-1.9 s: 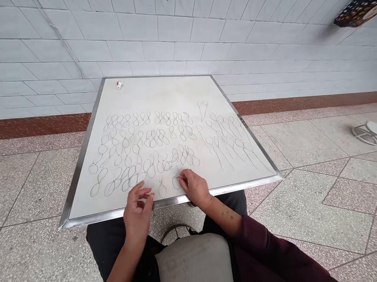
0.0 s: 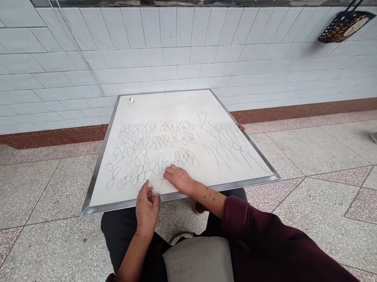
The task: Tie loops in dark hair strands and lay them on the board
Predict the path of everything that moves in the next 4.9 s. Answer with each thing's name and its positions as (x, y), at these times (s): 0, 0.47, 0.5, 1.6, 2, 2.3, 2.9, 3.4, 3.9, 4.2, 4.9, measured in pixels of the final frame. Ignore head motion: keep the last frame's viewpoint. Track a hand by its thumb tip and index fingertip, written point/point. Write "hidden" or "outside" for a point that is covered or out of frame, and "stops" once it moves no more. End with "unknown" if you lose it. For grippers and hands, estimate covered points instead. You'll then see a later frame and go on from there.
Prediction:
thin looped strand: (160, 186) (160, 196) (161, 197) (167, 221) (170, 223) (176, 224) (180, 224) stops
left hand: (158, 194)/(149, 182) (160, 197)/(154, 187) (161, 198)/(154, 188) (167, 223)/(162, 213) (172, 226)/(164, 211) (179, 230)/(173, 210) (180, 225)/(175, 209) (179, 223)/(176, 208) stops
right hand: (168, 178)/(166, 181) (169, 192)/(168, 194) (169, 194)/(169, 196) (177, 233)/(177, 222) (177, 243)/(177, 227) (182, 244)/(178, 223) (182, 234)/(179, 218) (182, 225)/(181, 221) stops

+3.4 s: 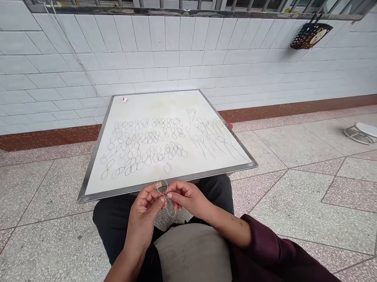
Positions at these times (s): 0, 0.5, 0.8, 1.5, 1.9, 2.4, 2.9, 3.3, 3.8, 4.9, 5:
thin looped strand: (166, 197) (166, 196) (165, 196) (166, 196) (165, 196) (160, 194) (148, 193) (147, 191) (148, 190) (151, 197) (152, 196)
left hand: (164, 195)/(162, 185) (164, 194)/(163, 186) (164, 194)/(162, 185) (163, 194)/(163, 186) (165, 196)/(161, 186) (158, 191)/(152, 184) (142, 187)/(132, 182) (143, 186)/(133, 182) (141, 187)/(133, 183) (148, 190)/(138, 181) (149, 190)/(140, 181)
right hand: (166, 196)/(167, 196) (166, 194)/(167, 195) (166, 196)/(168, 196) (166, 195)/(168, 196) (166, 195)/(169, 197) (165, 195)/(168, 197) (162, 213)/(164, 214) (156, 211)/(161, 206) (157, 202)/(158, 205) (158, 214)/(161, 221) (157, 217)/(160, 224)

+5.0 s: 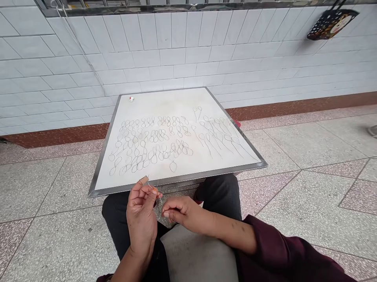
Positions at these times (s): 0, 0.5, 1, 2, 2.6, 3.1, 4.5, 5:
thin looped strand: (158, 193) (160, 192) (159, 191) (165, 188) (171, 194) (172, 195) (170, 193) (171, 197)
left hand: (155, 187)/(146, 178) (157, 187)/(147, 179) (156, 187)/(147, 181) (165, 192)/(158, 181) (171, 194)/(163, 181) (173, 194)/(166, 181) (171, 193)/(162, 180) (173, 195)/(165, 181)
right hand: (163, 214)/(166, 220) (165, 209)/(162, 209) (163, 213)/(162, 212) (170, 188)/(169, 187) (172, 186)/(172, 186) (172, 187)/(174, 188) (175, 192)/(172, 187) (176, 195)/(172, 199)

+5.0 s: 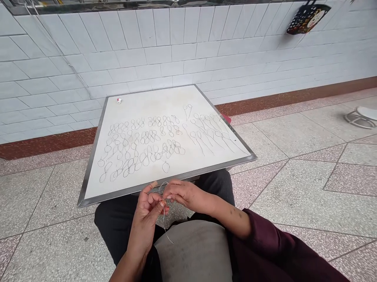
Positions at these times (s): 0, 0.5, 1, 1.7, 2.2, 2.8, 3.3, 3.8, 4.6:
thin looped strand: (163, 200) (164, 200) (161, 198) (161, 194) (159, 204) (159, 202) (158, 197) (159, 203) (154, 202)
left hand: (164, 198)/(157, 184) (169, 199)/(161, 186) (162, 197)/(151, 183) (164, 196)/(151, 178) (163, 199)/(151, 180) (162, 198)/(153, 181) (159, 197)/(149, 182) (158, 198)/(148, 182) (151, 194)/(138, 183)
right hand: (168, 198)/(164, 202) (171, 199)/(167, 206) (165, 197)/(161, 200) (165, 191)/(159, 184) (161, 195)/(158, 203) (164, 194)/(159, 203) (157, 182)/(149, 179) (153, 191)/(149, 191) (157, 197)/(158, 195)

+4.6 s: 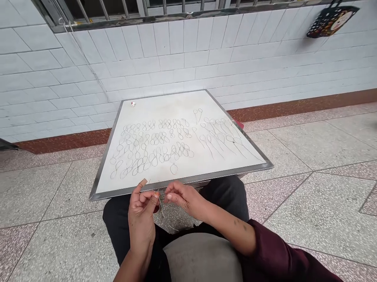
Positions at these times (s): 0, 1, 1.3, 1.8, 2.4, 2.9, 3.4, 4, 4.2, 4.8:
thin looped strand: (160, 201) (153, 184) (151, 182) (157, 176) (158, 176) (161, 180) (163, 182) (163, 185) (161, 184) (158, 184)
left hand: (158, 192)/(146, 181) (157, 187)/(144, 179) (154, 184)/(142, 177) (160, 178)/(147, 171) (161, 180)/(149, 173) (165, 183)/(155, 174) (163, 185)/(158, 174) (164, 187)/(160, 174) (164, 188)/(158, 176) (161, 184)/(153, 176)
right hand: (164, 196)/(165, 195) (162, 209)/(161, 211) (159, 207)/(158, 216) (165, 203)/(161, 204) (167, 194)/(163, 197) (169, 196)/(167, 205) (173, 200)/(168, 210) (175, 201)/(172, 213) (176, 200)/(173, 211) (174, 193)/(169, 192)

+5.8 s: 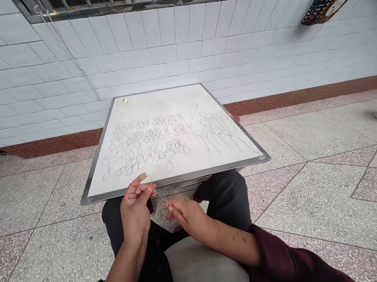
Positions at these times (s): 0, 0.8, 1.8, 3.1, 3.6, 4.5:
thin looped strand: (151, 186) (149, 187) (160, 186) (160, 182) (151, 183) (171, 188)
left hand: (152, 184)/(145, 176) (150, 186)/(142, 175) (163, 187)/(155, 175) (162, 186)/(154, 176) (154, 185)/(144, 173) (175, 193)/(164, 173)
right hand: (168, 207)/(164, 213) (177, 209)/(173, 214) (170, 200)/(162, 196) (176, 201)/(162, 194) (171, 216)/(170, 218) (174, 191)/(175, 194)

